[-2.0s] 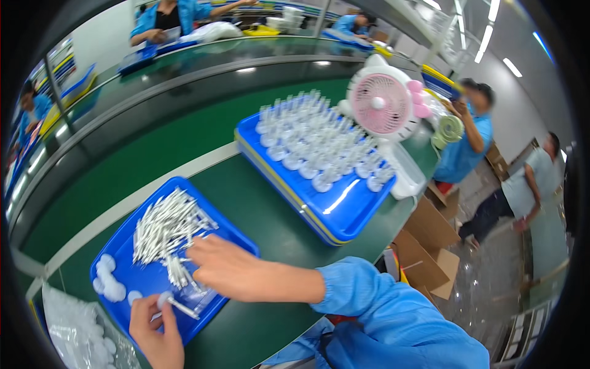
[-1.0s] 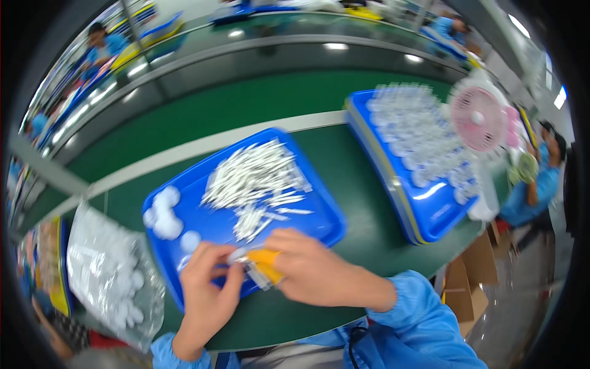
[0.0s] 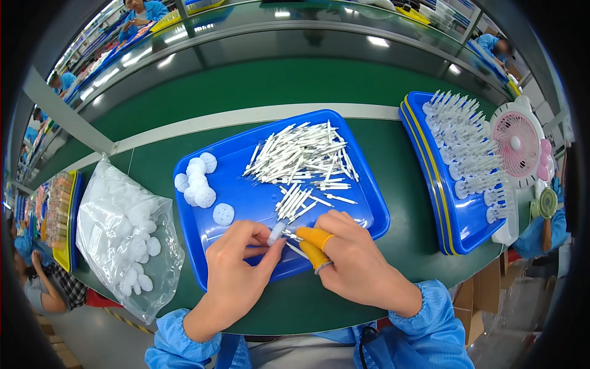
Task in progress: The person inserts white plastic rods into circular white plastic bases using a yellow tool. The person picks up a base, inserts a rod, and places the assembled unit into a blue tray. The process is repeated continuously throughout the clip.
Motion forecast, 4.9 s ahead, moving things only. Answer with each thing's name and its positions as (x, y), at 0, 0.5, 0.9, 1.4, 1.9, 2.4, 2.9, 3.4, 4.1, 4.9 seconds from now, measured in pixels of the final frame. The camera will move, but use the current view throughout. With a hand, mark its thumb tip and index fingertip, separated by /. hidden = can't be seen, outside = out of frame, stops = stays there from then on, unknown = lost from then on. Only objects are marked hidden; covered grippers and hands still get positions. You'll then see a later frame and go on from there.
round white plastic base with rods: (277, 232) (270, 231) (260, 230) (273, 236) (275, 230) (281, 235) (265, 233) (266, 228) (284, 235) (289, 239)
white plastic rod: (294, 236) (290, 238) (286, 239) (281, 241) hidden hidden hidden hidden hidden hidden
white plastic rod: hidden hidden hidden hidden (325, 216) (298, 241) (273, 241) hidden hidden hidden
left hand: (279, 243)/(267, 236) (266, 240)/(262, 236) (260, 234)/(253, 231) (272, 248)/(269, 237) (273, 238)/(271, 230) (279, 244)/(278, 233) (259, 245)/(256, 240) (263, 238)/(256, 222) (292, 253)/(279, 216) (295, 256)/(282, 218)
right hand: (318, 264)/(307, 245) (288, 251)/(283, 245) (279, 251)/(275, 244) (299, 259)/(283, 245) (345, 234)/(340, 218) (327, 258)/(307, 240) (290, 262)/(290, 256) (285, 250)/(279, 236) (325, 269)/(298, 241) (333, 267)/(304, 241)

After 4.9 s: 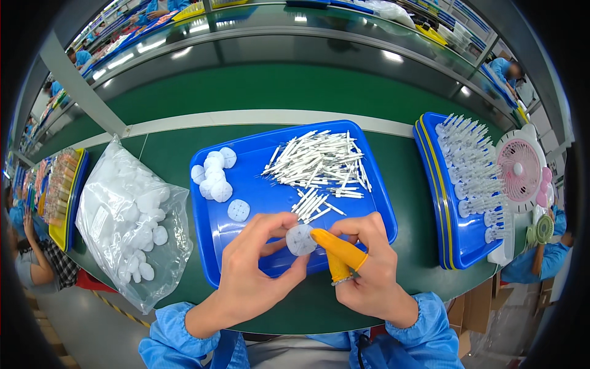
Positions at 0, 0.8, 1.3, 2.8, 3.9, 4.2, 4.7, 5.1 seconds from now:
round white plastic base with rods: (301, 240) (307, 244) (305, 245) (306, 242) (362, 222) (363, 223) (362, 223) (399, 235)
left hand: (305, 257)/(298, 218) (307, 262)/(304, 221) (305, 264)/(301, 220) (306, 265)/(300, 220) (293, 245)/(286, 211) (257, 215)/(252, 193) (225, 204)/(221, 191) (228, 216)/(224, 199)
right hand: (340, 270)/(317, 243) (338, 269)/(313, 244) (340, 274)/(313, 246) (332, 280)/(317, 264) (361, 233)/(367, 211) (376, 239)/(379, 223) (370, 240)/(372, 223) (405, 242)/(406, 229)

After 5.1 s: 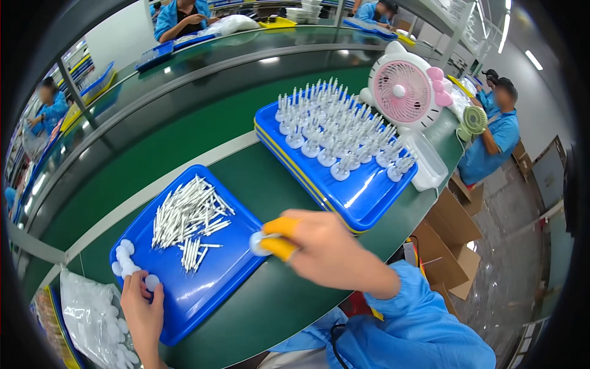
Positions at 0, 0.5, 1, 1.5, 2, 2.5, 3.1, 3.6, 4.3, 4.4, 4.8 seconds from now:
round white plastic base with rods: (261, 244) (378, 168) hidden hidden hidden hidden hidden hidden hidden hidden hidden
round white plastic base: (152, 282) (153, 282) (145, 282) (173, 285) (183, 285) (185, 289) (170, 283) (184, 287) (186, 288) (187, 290) (173, 282)
white plastic rod: hidden hidden hidden (206, 279) (210, 282) (204, 290) (197, 291) (216, 301) hidden hidden hidden
white plastic rod: hidden hidden hidden hidden hidden hidden hidden (203, 287) (204, 288) (205, 290) (195, 274)
left hand: (155, 289)/(146, 278) (158, 288)/(148, 277) (152, 281)/(149, 271) (182, 285)/(180, 279) (196, 290)/(188, 284) (198, 295)/(190, 288) (182, 285)/(177, 278) (197, 291)/(191, 282) (201, 294)/(192, 287) (202, 296)/(193, 289) (189, 288)/(180, 281)
right hand: (271, 246)/(266, 236) (391, 161)/(387, 154) (249, 266)/(238, 259) (233, 292)/(211, 279) (238, 295)/(213, 281) (230, 302)/(209, 290) (216, 259)/(216, 258) (234, 298)/(209, 287) (230, 297)/(204, 287) (230, 297)/(204, 288) (223, 278)/(209, 272)

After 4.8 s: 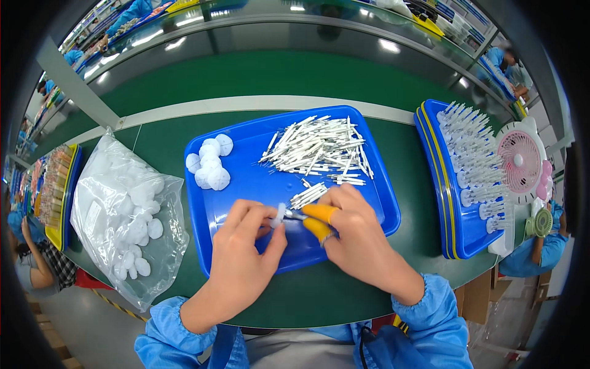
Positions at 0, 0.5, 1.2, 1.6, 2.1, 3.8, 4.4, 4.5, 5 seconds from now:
round white plastic base: (278, 216) (268, 209) (268, 208) (269, 208) (273, 212) (264, 205) (289, 224) (289, 225) (290, 232)
white plastic rod: (295, 215) (288, 227) (293, 220) hidden hidden hidden hidden hidden hidden
white plastic rod: hidden hidden (322, 224) (313, 229) (309, 230) hidden hidden hidden hidden
white plastic rod: hidden hidden hidden hidden hidden (306, 208) (307, 230) (308, 228) (301, 235)
left hand: (280, 228)/(274, 215) (266, 215)/(265, 205) (268, 214)/(263, 207) (269, 215)/(265, 206) (273, 219)/(270, 211) (266, 213)/(264, 202) (290, 233)/(288, 221) (290, 234)/(287, 223) (291, 242)/(287, 229)
right hand: (324, 234)/(314, 221) (330, 219)/(325, 210) (344, 235)/(332, 224) (334, 248)/(318, 224) (331, 250)/(315, 226) (329, 217)/(320, 207) (336, 251)/(316, 230) (335, 250)/(317, 229) (322, 258)/(321, 252)

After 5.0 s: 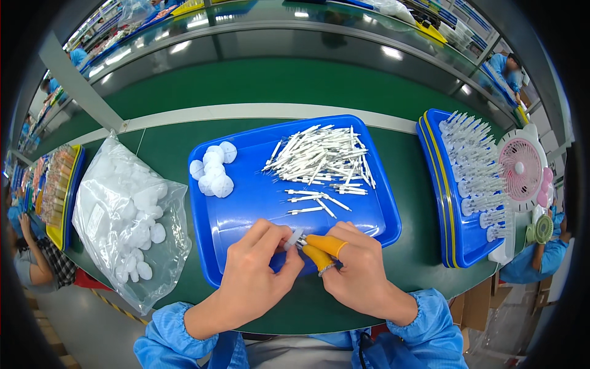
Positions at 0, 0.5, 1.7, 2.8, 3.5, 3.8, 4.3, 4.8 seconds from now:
round white plastic base: (293, 239) (266, 213) (291, 235) (295, 234) (302, 242) (300, 240) (307, 245) (307, 245)
white plastic rod: hidden (299, 211) (301, 239) hidden hidden hidden hidden hidden
left hand: (293, 249)/(290, 236) (263, 220)/(264, 212) (292, 244)/(287, 233) (301, 252)/(294, 213) (306, 261)/(300, 218) (305, 260)/(299, 218) (305, 264)/(307, 222) (307, 263)/(308, 219)
right hand: (324, 265)/(323, 260) (323, 222)/(312, 209) (323, 265)/(312, 248) (335, 272)/(312, 243) (339, 266)/(317, 238) (342, 266)/(321, 240) (338, 267)/(311, 242) (339, 264)/(312, 242)

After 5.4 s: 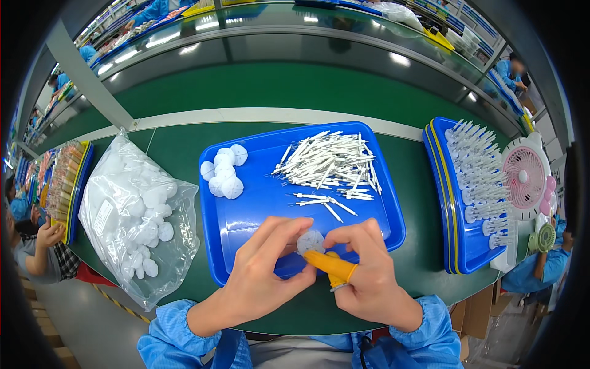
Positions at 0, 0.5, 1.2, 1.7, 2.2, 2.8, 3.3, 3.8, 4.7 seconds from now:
round white plastic base: (311, 244) (310, 244) (480, 245) hidden hidden hidden hidden hidden hidden
round white plastic base: hidden hidden hidden hidden hidden (252, 221) (255, 235) (293, 239) (299, 246)
round white plastic base: hidden hidden hidden hidden hidden (256, 227) (260, 261) stops
round white plastic base: hidden hidden hidden hidden hidden (243, 227) (241, 246) (245, 242) (251, 234)
small bunch of white plastic rods: (322, 201) (322, 201) (322, 201) (322, 201) (303, 198) (323, 216) (333, 229) (352, 226) (352, 226)
left hand: (310, 264)/(311, 219) (310, 264)/(308, 221) (306, 268)/(303, 235) (237, 200)/(230, 174) (236, 194)/(230, 168) (259, 228)/(253, 209) (253, 235)/(248, 217) (292, 244)/(290, 231) (298, 255)/(298, 243)
right hand: (341, 280)/(318, 260) (343, 265)/(331, 244) (489, 243)/(490, 238) (463, 240)/(471, 232) (312, 212)/(312, 208) (339, 231)/(334, 223) (346, 251)/(335, 231) (330, 276)/(318, 252) (321, 275)/(315, 257)

